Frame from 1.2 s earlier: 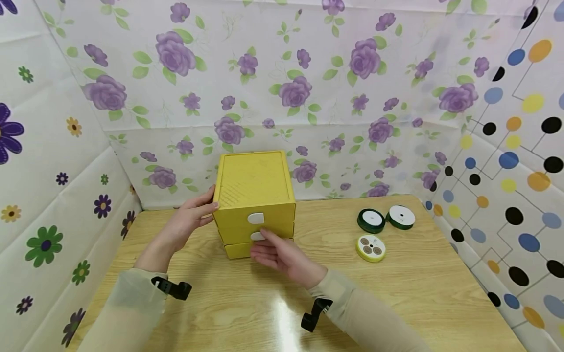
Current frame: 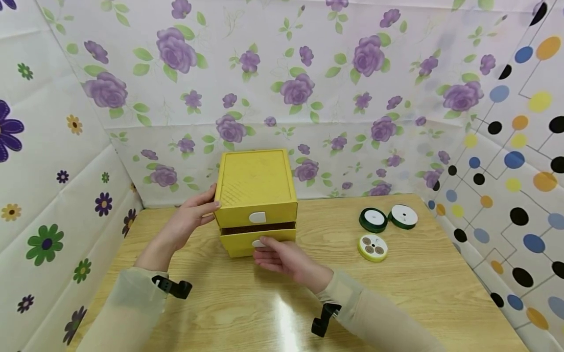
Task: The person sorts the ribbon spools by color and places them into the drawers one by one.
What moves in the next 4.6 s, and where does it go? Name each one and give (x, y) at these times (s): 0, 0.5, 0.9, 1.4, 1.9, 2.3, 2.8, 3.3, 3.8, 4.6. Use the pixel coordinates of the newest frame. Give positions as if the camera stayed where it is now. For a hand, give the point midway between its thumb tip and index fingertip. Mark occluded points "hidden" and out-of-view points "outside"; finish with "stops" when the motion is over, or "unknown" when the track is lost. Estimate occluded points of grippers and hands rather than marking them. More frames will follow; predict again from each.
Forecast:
yellow drawer with white handle: (257, 239) (258, 247) (259, 254) stops
right hand: (255, 241) (256, 256) (258, 268) (258, 275) (259, 275) (268, 289) (307, 270) (333, 250) (354, 243) (361, 246)

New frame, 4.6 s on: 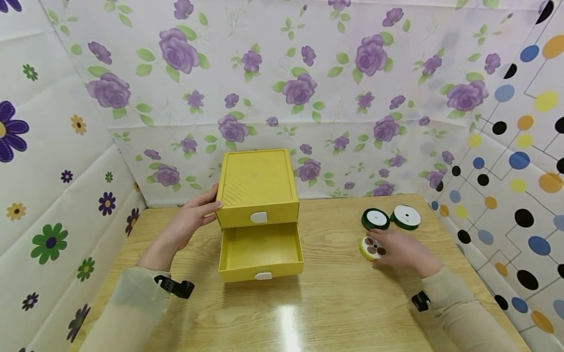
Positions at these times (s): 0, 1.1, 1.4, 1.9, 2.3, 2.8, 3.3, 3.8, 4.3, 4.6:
yellow ribbon spool: (375, 247) (372, 246) (367, 245) (351, 244) (343, 245) (330, 246) (309, 247) (279, 244) (260, 247) (256, 247)
right hand: (363, 247) (361, 245) (357, 243) (343, 243) (336, 242) (324, 242) (306, 244) (277, 242) (257, 244) (252, 243)

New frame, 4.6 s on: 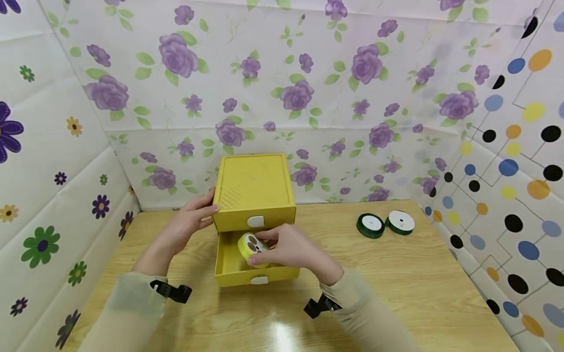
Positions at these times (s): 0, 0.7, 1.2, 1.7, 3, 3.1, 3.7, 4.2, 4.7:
right hand: (249, 246) (250, 259) (252, 257) (251, 255) (254, 245) (255, 248) (257, 289) (260, 311) (254, 288)

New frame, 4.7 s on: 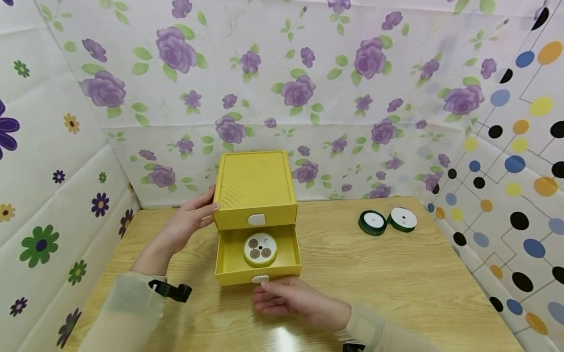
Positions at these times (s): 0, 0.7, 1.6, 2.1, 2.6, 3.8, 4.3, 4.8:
yellow drawer with white handle: (258, 261) (259, 261) (257, 247) (256, 240) stops
right hand: (255, 287) (255, 277) (255, 253) (254, 241) (254, 238) (258, 260) (258, 253) (256, 250)

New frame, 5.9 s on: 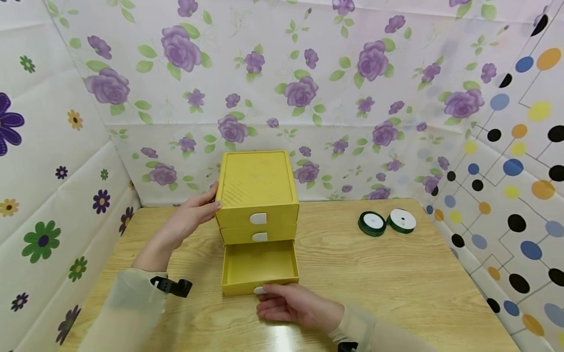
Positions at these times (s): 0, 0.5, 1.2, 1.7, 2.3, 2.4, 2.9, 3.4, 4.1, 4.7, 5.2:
dark green ribbon spool: (372, 223) (372, 223) (372, 223) (372, 223) (372, 223) (372, 223) (372, 223) (370, 222) (370, 223) (347, 230) (312, 253)
right hand: (258, 289) (260, 296) (261, 297) (294, 303) (340, 231) (346, 223) (357, 218) (359, 218) (361, 222) (338, 222) (305, 242)

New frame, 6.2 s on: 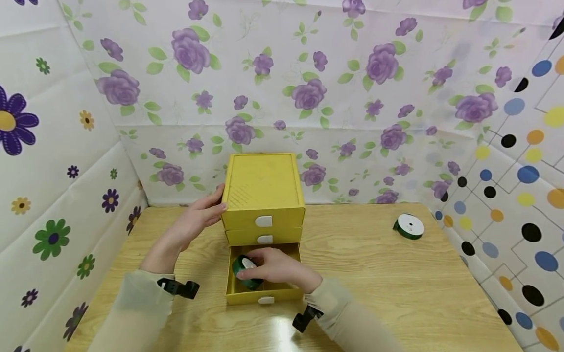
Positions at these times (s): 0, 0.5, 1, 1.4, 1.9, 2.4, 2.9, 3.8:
right hand: (239, 264) (238, 276) (238, 275) (239, 277) (236, 270) (247, 263) (286, 254) (387, 214)

